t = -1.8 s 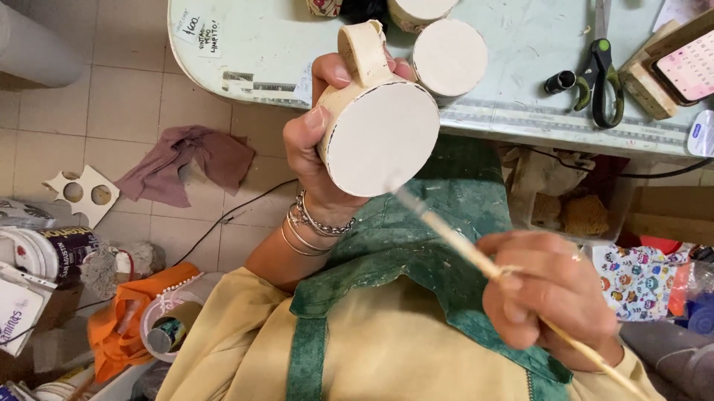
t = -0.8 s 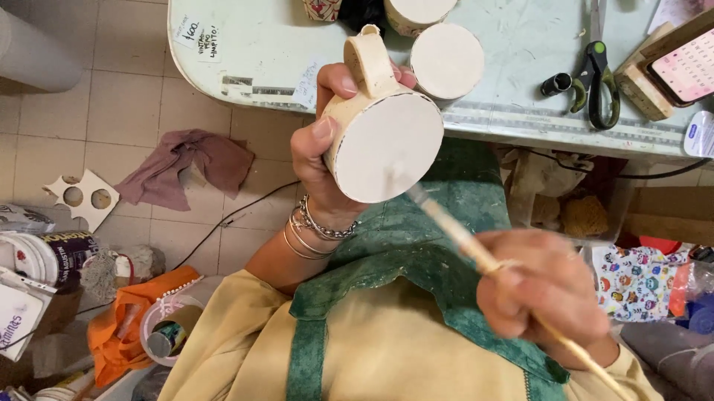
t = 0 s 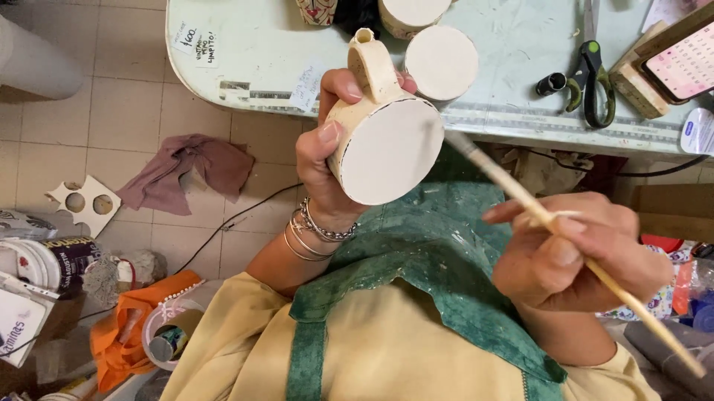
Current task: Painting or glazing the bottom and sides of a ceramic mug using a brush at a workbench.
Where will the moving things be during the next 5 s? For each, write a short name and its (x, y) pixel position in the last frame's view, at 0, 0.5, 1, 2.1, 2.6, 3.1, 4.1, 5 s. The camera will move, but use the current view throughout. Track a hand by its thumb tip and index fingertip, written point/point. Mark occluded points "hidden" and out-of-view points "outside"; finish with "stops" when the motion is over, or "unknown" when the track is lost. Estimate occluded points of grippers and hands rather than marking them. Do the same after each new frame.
cream ceramic mug with teal leaf pattern: (384, 136) (389, 140) (393, 141) (390, 137) (388, 136) (388, 132) (367, 133) (365, 137)
wooden paintbrush: (563, 243) (561, 237) (538, 268) (504, 266) (524, 223) (526, 246) (544, 231) (583, 205)
left hand: (334, 133)/(354, 101) (342, 135)/(361, 103) (347, 136)/(366, 103) (346, 121)/(367, 95) (346, 123)/(364, 98) (351, 132)/(363, 90) (301, 117)/(335, 92) (302, 110)/(337, 88)
right hand: (562, 239)/(565, 230) (542, 235)/(555, 227) (481, 283)/(473, 274) (487, 280)/(483, 269) (540, 227)/(542, 214) (541, 243)/(542, 237) (548, 232)/(538, 230) (650, 212)/(613, 224)

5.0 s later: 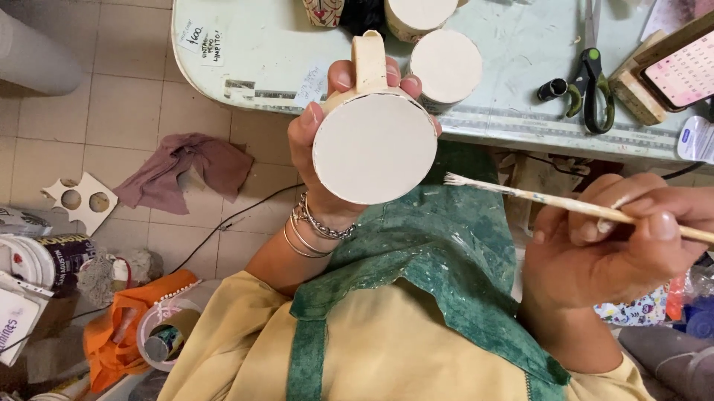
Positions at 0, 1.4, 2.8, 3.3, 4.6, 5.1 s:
cream ceramic mug with teal leaf pattern: (374, 138) (400, 151) (414, 155) (428, 162) (419, 146) (415, 138)
wooden paintbrush: (586, 207) (541, 266) (641, 252) (569, 152) (554, 148) (598, 202)
left hand: (312, 111)/(347, 90) (353, 145)/(379, 109) (406, 179)/(419, 151) (422, 181)/(440, 157) (419, 134)/(431, 106) (412, 126)/(428, 98)
right hand: (651, 214)/(615, 226) (551, 295)/(563, 282) outside (504, 206)/(501, 203) (461, 189)/(511, 191) (595, 201)/(572, 181)

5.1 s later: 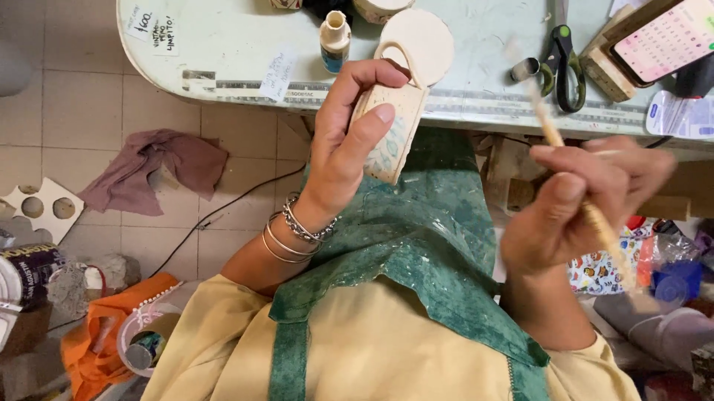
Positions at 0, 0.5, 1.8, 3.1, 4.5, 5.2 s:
cream ceramic mug with teal leaf pattern: (389, 125) (401, 134) (410, 138) (408, 131) (420, 99) (419, 103)
wooden paintbrush: (578, 184) (494, 149) (482, 160) (517, 160) (590, 145) (585, 179)
left hand: (386, 112)/(402, 81) (401, 122)/(411, 94) (411, 136)/(421, 108) (395, 120)/(412, 93) (373, 79)/(443, 89) (373, 80)/(444, 95)
right hand: (575, 183)/(552, 163) (435, 178)/(443, 178) (424, 183)/(430, 178) (443, 175)/(453, 176) outside/(668, 171) (606, 180)/(582, 176)

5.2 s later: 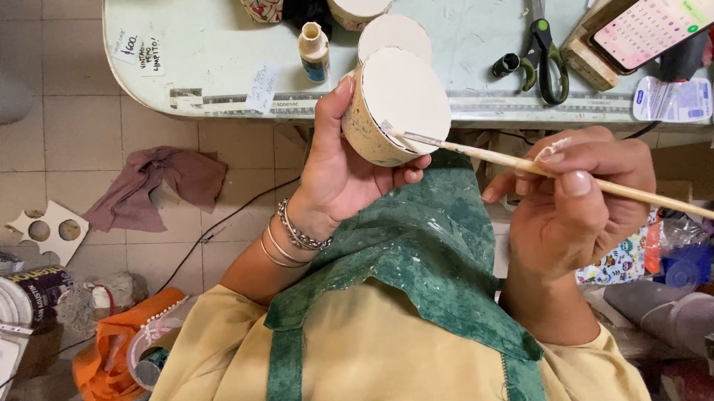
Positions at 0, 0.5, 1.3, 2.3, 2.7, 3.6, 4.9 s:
cream ceramic mug with teal leaf pattern: (395, 107) (396, 106) (367, 96) (237, 69) (208, 56) stops
wooden paintbrush: (552, 173) (561, 184) (643, 114) (602, 125) (543, 46) (546, 111) (500, 137)
small paint bottle with blue label: (315, 53) (315, 53) (315, 53) (315, 53) (315, 53) (387, 176) (400, 196)
black bottle cap: (505, 66) (505, 66) (505, 66) (505, 66) (495, 68) (466, 154) (437, 195)
left hand: (343, 89)/(418, 97) (345, 89)/(418, 94) (328, 98)/(366, 64) (278, 95)/(168, 64) (261, 84)/(156, 56) (395, 195)/(387, 160) (426, 213)/(423, 177)
right hand: (571, 173)/(550, 169) (585, 185)/(559, 177) (698, 225)/(676, 176) (566, 159)/(556, 131) (489, 78)/(496, 52) (461, 173)/(463, 145) (436, 208)/(442, 177)

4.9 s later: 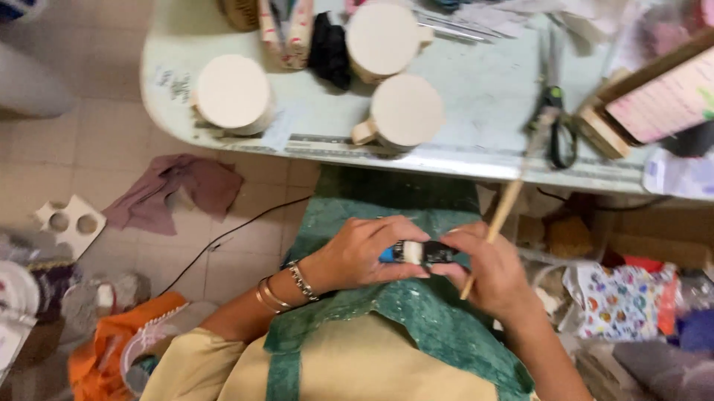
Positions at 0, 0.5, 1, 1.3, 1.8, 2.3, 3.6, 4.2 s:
wooden paintbrush: (505, 204) (497, 215) (502, 212) (488, 213) (502, 229) (478, 250) (481, 199) (502, 185)
small paint bottle with blue label: (399, 253) (392, 250) (396, 253) (400, 257) (405, 273) (415, 296) (174, 38) hidden
black bottle cap: (437, 253) (432, 258) (451, 268) (459, 266) (455, 287) (447, 311) (135, 21) hidden
left hand: (424, 273)/(424, 236) (414, 272)/(418, 235) (416, 278)/(422, 242) (415, 282)/(423, 246) (422, 300)/(430, 261) (425, 321)/(440, 291) (169, 18)/(158, 21) (169, 63)/(149, 55)
right hand: (436, 266)/(444, 235) (440, 267)/(452, 233) (441, 283)/(458, 235) (443, 280)/(463, 261) (440, 302)/(453, 264) (438, 328)/(456, 296) (498, 251)/(498, 240) (492, 246)/(499, 233)

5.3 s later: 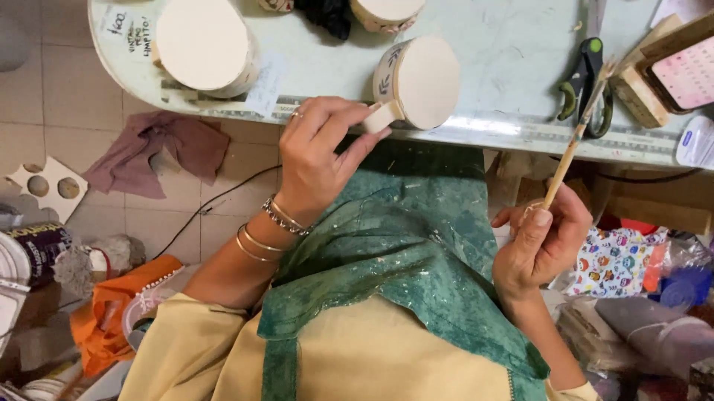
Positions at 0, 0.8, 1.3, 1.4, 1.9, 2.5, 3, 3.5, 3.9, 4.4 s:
wooden paintbrush: (571, 150) (554, 181) (561, 175) (563, 169) (521, 130) (524, 118) (517, 124) (500, 93) (496, 60) (541, 61)
ceramic mug with blue leaf pattern: (416, 84) (414, 89) (310, 72) (309, 71) (299, 46) (293, 57) (270, 43) stops
left hand: (384, 126)/(366, 104) (410, 162)/(397, 162) (323, 155)/(294, 139) (324, 151)/(295, 135) (316, 117)/(288, 108) (312, 127)/(287, 125) (295, 115)/(269, 111) (289, 175)/(277, 176) (326, 188)/(324, 204) (359, 201)/(358, 210)
right hand: (545, 213)/(556, 184) (533, 225)/(516, 215) (521, 213)/(514, 205) (517, 208)/(513, 200) (501, 180)/(509, 165) (499, 153)/(518, 153) (505, 161)/(514, 153) (489, 124)/(504, 120) (480, 105)/(489, 100) (517, 102)/(519, 103)

